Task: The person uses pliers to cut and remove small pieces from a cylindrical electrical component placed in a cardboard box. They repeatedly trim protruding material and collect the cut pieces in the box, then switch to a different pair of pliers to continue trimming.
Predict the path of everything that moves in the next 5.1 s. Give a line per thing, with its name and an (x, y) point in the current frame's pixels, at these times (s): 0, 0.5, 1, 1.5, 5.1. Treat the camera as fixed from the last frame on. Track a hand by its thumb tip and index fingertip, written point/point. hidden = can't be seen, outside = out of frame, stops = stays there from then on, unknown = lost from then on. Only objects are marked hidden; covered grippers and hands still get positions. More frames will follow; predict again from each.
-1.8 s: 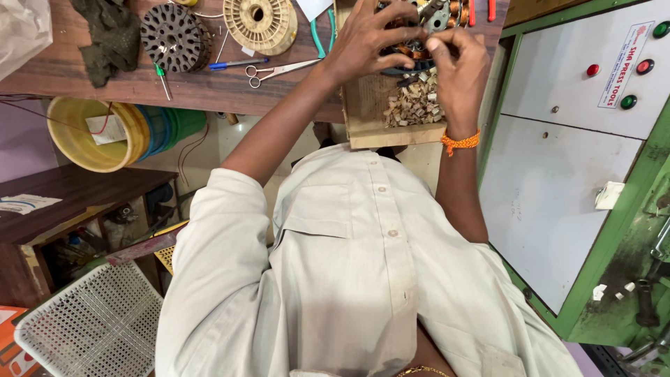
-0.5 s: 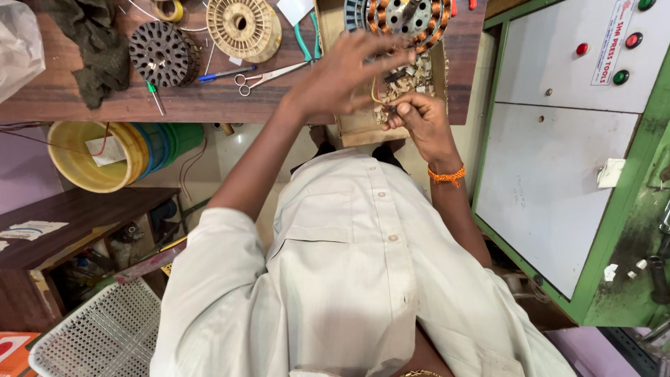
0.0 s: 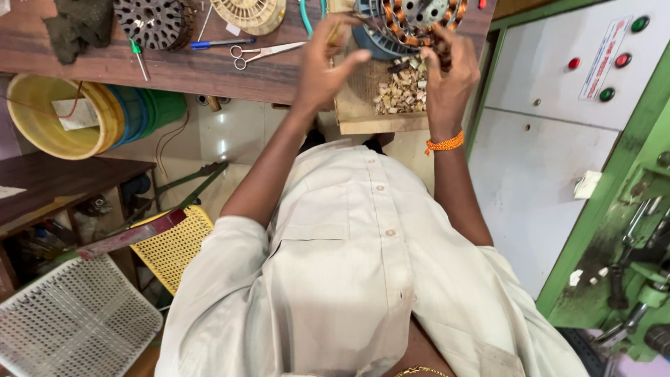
copper-wound motor stator: (423, 13) (421, 16) (422, 21) (402, 32) outside
short yellow wire: (335, 34) (394, 24) (398, 11) (262, 48) hidden
left hand: (365, 54)/(354, 28) (403, 27)/(394, 25) (407, 14)/(405, 20) (271, 40)/(285, 51) outside
right hand: (425, 46)/(440, 33) (433, 47)/(432, 55) (437, 42)/(440, 50) (426, 75)/(423, 83) unknown

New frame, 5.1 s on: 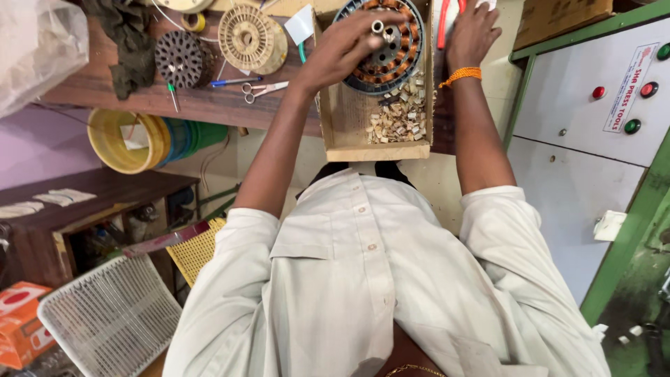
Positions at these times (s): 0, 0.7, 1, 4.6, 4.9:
copper-wound motor stator: (385, 44) (369, 28) stops
red-handled cutting pliers: hidden (462, 90) (461, 94) (372, 80) (364, 85)

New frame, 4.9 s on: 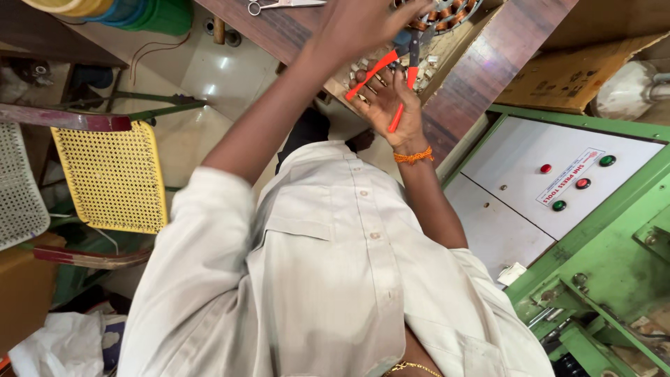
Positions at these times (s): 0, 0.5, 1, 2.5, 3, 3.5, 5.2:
red-handled cutting pliers: (399, 65) (400, 72) (474, 95) (419, 77) (415, 81) (416, 64) (478, 76)
right hand: (402, 68)/(371, 61) (379, 65)/(380, 73) (470, 95)/(450, 88) (448, 78)/(430, 88) (432, 77)/(442, 63) (431, 84)/(434, 63) (478, 95)/(472, 78)

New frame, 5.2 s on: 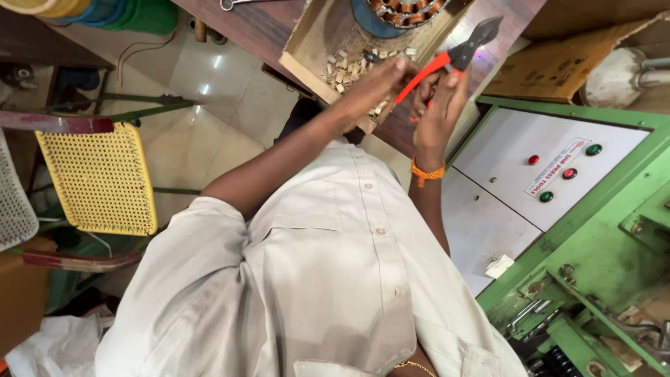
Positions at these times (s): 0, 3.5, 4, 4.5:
red-handled cutting pliers: (449, 63) (370, 59) (372, 66) (429, 102)
right hand: (450, 83)/(444, 65) (370, 68)/(345, 52) (349, 59)/(350, 70) (427, 104)/(412, 95)

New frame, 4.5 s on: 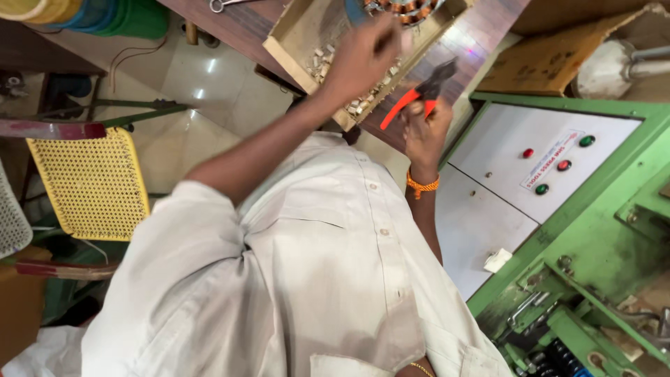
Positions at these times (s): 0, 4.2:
copper-wound motor stator: (400, 8) outside
red-handled cutting pliers: (421, 95) (403, 91)
left hand: (412, 33)/(404, 31) outside
right hand: (419, 97)/(404, 90) (388, 87)/(382, 97)

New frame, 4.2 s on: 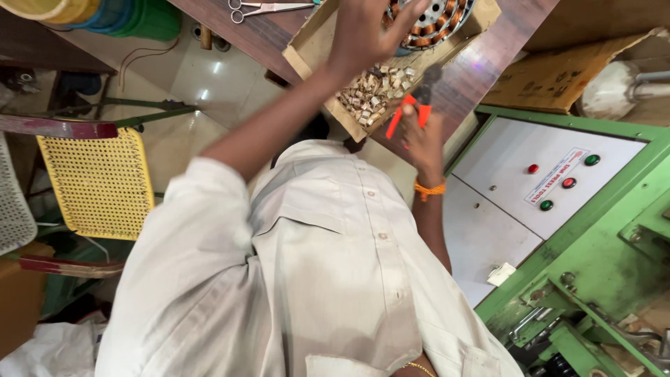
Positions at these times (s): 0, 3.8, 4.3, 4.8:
red-handled cutting pliers: (417, 107) (392, 77) (396, 84) (434, 137)
right hand: (403, 103)/(395, 111) (386, 82)/(370, 78) (377, 81)/(374, 82) (438, 138)/(425, 127)

